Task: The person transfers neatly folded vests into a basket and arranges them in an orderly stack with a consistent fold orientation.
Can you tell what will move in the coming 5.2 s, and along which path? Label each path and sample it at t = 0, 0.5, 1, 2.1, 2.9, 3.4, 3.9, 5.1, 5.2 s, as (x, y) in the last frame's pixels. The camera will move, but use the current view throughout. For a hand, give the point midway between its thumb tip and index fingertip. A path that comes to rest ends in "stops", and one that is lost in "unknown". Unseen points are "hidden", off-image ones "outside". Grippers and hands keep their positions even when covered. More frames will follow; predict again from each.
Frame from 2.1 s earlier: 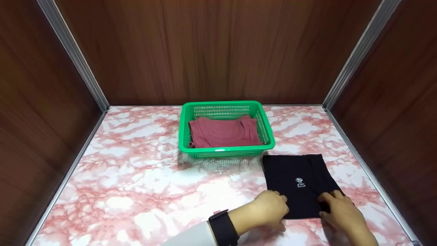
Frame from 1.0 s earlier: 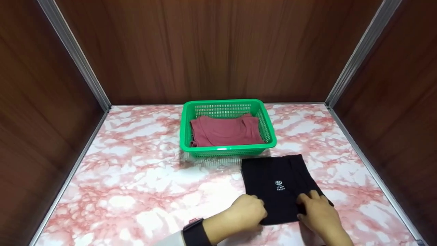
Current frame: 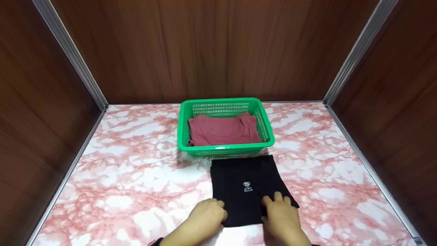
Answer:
folded black vest with white logo: (249, 189) (239, 190) (230, 191) stops
left hand: (226, 221) (216, 223) (206, 224) (207, 226) (207, 201) (199, 194) stops
right hand: (267, 209) (257, 209) (247, 210) (245, 211) (255, 191) (266, 181) (263, 178) (254, 184) (255, 185)

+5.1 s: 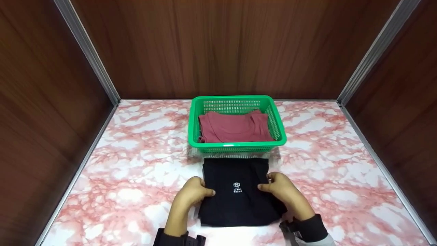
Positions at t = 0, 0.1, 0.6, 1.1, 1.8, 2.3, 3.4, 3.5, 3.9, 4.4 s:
folded black vest with white logo: (238, 191) (238, 191) (238, 191) (238, 191) (240, 190) (242, 188) (244, 168) (244, 165) (244, 155) (243, 145)
left hand: (212, 189) (212, 189) (208, 189) (211, 185) (213, 182) (213, 181) (212, 158) (212, 155) (213, 145) (212, 135)
right hand: (265, 183) (265, 183) (266, 184) (268, 185) (269, 183) (272, 181) (276, 161) (276, 159) (276, 149) (274, 139)

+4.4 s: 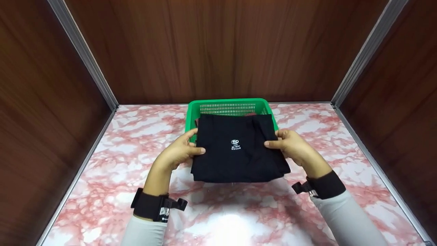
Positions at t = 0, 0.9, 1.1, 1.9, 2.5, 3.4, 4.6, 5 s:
folded black vest with white logo: (238, 147) (235, 133) (235, 131) (234, 124) (233, 121) (231, 120) (232, 125) (231, 127)
left hand: (207, 138) (207, 124) (206, 122) (207, 114) (207, 112) (207, 110) (209, 116) (208, 117)
right hand: (268, 140) (265, 127) (264, 124) (263, 113) (261, 110) (258, 107) (259, 114) (258, 115)

